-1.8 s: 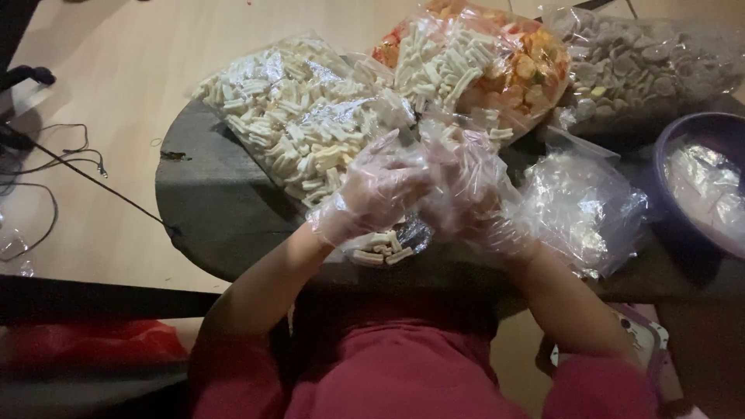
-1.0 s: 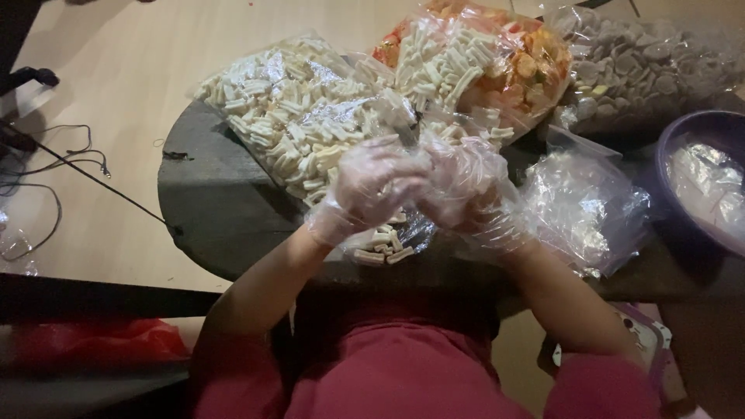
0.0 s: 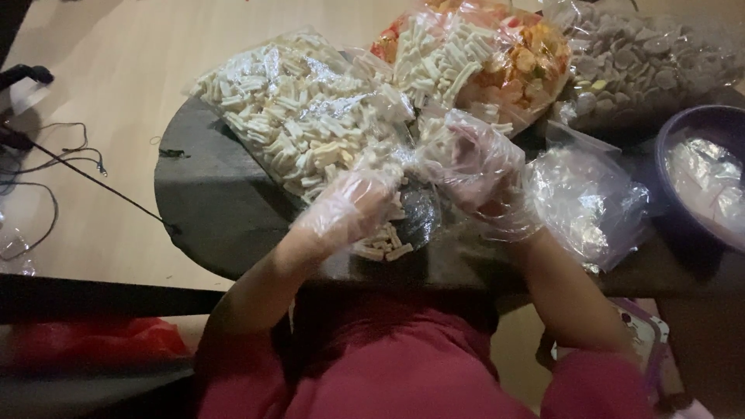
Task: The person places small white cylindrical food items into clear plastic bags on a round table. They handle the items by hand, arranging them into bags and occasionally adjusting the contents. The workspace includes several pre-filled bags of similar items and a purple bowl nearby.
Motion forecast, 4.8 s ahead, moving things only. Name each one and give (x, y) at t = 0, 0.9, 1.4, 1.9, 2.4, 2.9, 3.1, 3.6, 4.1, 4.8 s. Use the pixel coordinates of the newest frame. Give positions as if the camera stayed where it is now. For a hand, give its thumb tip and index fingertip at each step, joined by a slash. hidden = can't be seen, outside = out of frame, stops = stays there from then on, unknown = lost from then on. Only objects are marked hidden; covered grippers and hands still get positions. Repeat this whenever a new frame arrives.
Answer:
left hand: (384, 203)/(400, 180) (357, 196)/(321, 160) (342, 183)/(313, 154) (362, 178)/(341, 156) (364, 204)/(346, 165) (349, 205)/(355, 194) (333, 206)/(334, 175) (327, 171)/(328, 166) (307, 112)/(309, 135) (358, 240)/(332, 230)
right hand: (429, 157)/(436, 145) (388, 179)/(401, 157) (394, 170)/(411, 145) (401, 159)/(421, 133) (403, 152)/(427, 126) (450, 175)/(476, 110) (445, 178)/(441, 183) (380, 147)/(374, 141) (377, 128)/(377, 118) (394, 185)/(405, 148)

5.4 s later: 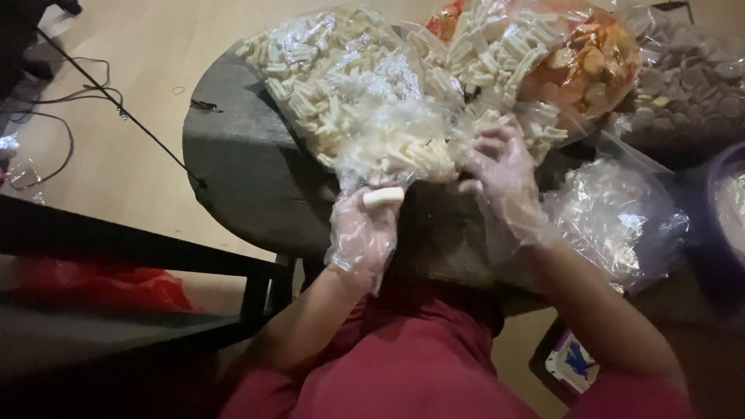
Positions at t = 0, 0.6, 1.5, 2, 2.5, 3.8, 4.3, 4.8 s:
large clear bag of white sticks: (355, 95) (358, 98) (355, 98) (362, 97) (359, 60) (368, 108) (367, 112) (374, 119)
left hand: (383, 180)/(372, 175) (398, 188)/(378, 181) (416, 212)/(406, 201) (416, 177)/(433, 171) (395, 114)/(401, 103) (392, 151)/(350, 98) (390, 78)/(422, 71) (343, 127)/(337, 123)
right hand: (459, 151)/(481, 127) (426, 241)/(413, 226) (432, 179)/(443, 164) (448, 142)/(455, 106) (555, 61)/(526, 11) (479, 79)/(471, 93) (481, 143)/(473, 137) (493, 162)/(491, 140)

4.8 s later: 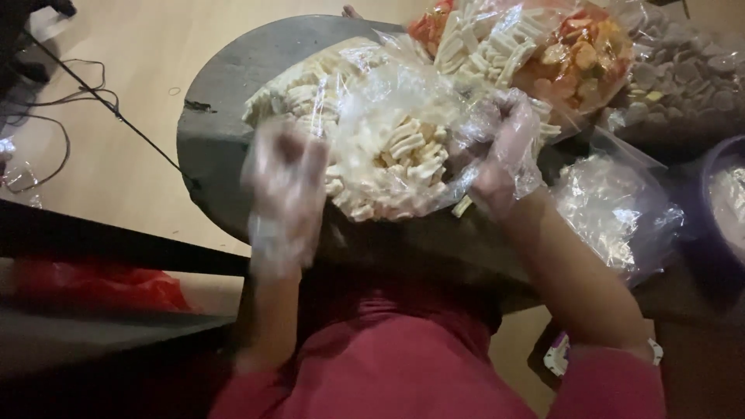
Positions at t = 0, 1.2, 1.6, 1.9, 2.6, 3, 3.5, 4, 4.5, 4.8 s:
large clear bag of white sticks: (367, 119) (361, 107) (356, 100) (356, 101) (355, 107) (351, 100) stops
left hand: (330, 128)/(326, 124) (335, 168)/(304, 148) (381, 132)/(372, 127) (376, 146)/(373, 140) (384, 201)/(385, 207) (381, 184)/(379, 190) (365, 132)/(356, 116) (365, 173)/(379, 166) (376, 189)/(383, 176) (372, 213)/(382, 192)
right hand: (485, 161)/(483, 139) (489, 78)/(475, 87) (485, 95)/(488, 101) (453, 128)/(469, 127) (414, 146)/(434, 124) (405, 169)/(406, 128) (397, 153)/(395, 162) (370, 147)/(372, 150) (384, 173)/(373, 151) (391, 185)/(372, 160)

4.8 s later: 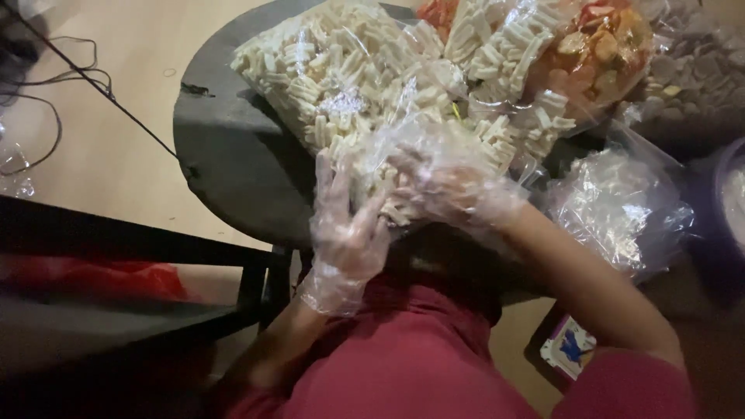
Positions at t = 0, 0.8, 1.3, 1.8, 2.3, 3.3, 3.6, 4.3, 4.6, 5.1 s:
small clear plastic bag: hidden (528, 197) (528, 197) (528, 197) (527, 193) (440, 219) (434, 227) (424, 251) (418, 225) (418, 230)
white food stick: (475, 206) (475, 206) (475, 206) (475, 206) (475, 206) (475, 206) (475, 206) (475, 206) (475, 206) (456, 186)
left hand: (380, 208)/(391, 185) (381, 188)/(389, 189) (401, 176)/(409, 155) (467, 199)/(470, 179) (489, 221)/(495, 193) (458, 243)/(454, 180) (453, 254)/(465, 184) (445, 302)/(468, 233) (435, 261)/(443, 199) (444, 262)/(437, 204)
right hand: (398, 178)/(380, 151) (410, 212)/(410, 183) (483, 210)/(485, 190) (552, 198)/(597, 182) (512, 208)/(550, 170) (436, 222)/(450, 212) (440, 251)/(451, 230) (448, 283)/(424, 259) (454, 247)/(438, 217) (467, 206)/(457, 196)

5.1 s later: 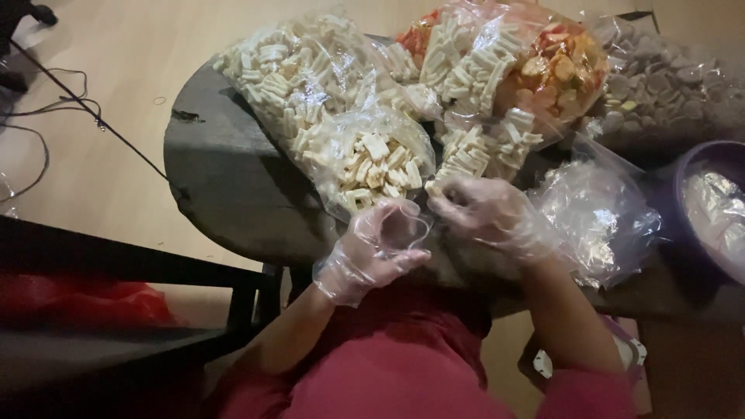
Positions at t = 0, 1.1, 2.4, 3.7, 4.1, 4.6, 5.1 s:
small clear plastic bag: (402, 233) (374, 178) (332, 157) (366, 180) (355, 173) (352, 192) (358, 190)
white food stick: (435, 190) (361, 172) hidden hidden hidden hidden hidden
white food stick: hidden hidden (398, 127) (350, 181) hidden hidden hidden
left hand: (427, 261)/(419, 208) (405, 208)/(393, 168) (369, 175)/(352, 146) (400, 195)/(381, 168) (381, 191)/(364, 170) (389, 210)/(378, 184) (395, 209)/(381, 177)
right hand: (450, 211)/(439, 202) (402, 166)/(412, 144) (397, 132)/(406, 122) (418, 161)/(416, 157) (385, 164)/(386, 161) (387, 185)/(394, 170) (395, 184)/(395, 176)

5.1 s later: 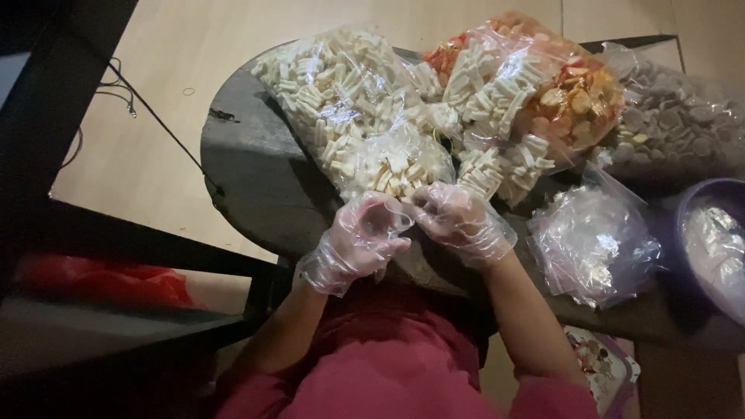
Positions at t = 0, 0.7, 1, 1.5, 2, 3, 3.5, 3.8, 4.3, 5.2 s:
small clear plastic bag: (382, 221) (418, 208) (421, 211) (416, 218) (404, 215) (417, 214) (414, 218) (417, 216) (413, 217) (411, 210)
white food stick: hidden (450, 173) (445, 193) (412, 221) (402, 220) hidden hidden hidden hidden hidden
white food stick: hidden hidden hidden hidden hidden (452, 187) (413, 217) (412, 218) (409, 222) hidden
left hand: (414, 242)/(404, 211) (447, 228)/(431, 193) (442, 236)/(437, 202) (438, 238)/(430, 201) (423, 235)/(416, 204) (440, 235)/(433, 204) (434, 227)/(430, 192) (444, 235)/(434, 198) (438, 233)/(428, 197) (441, 226)/(430, 203)
right hand: (413, 211)/(414, 203) (450, 170)/(466, 163) (449, 190)/(463, 179) (443, 207)/(426, 192) (428, 221)/(419, 208) (449, 190)/(473, 174) (430, 214)/(427, 208) (472, 185)/(457, 191) (417, 196)/(418, 170) (464, 206)/(468, 199)

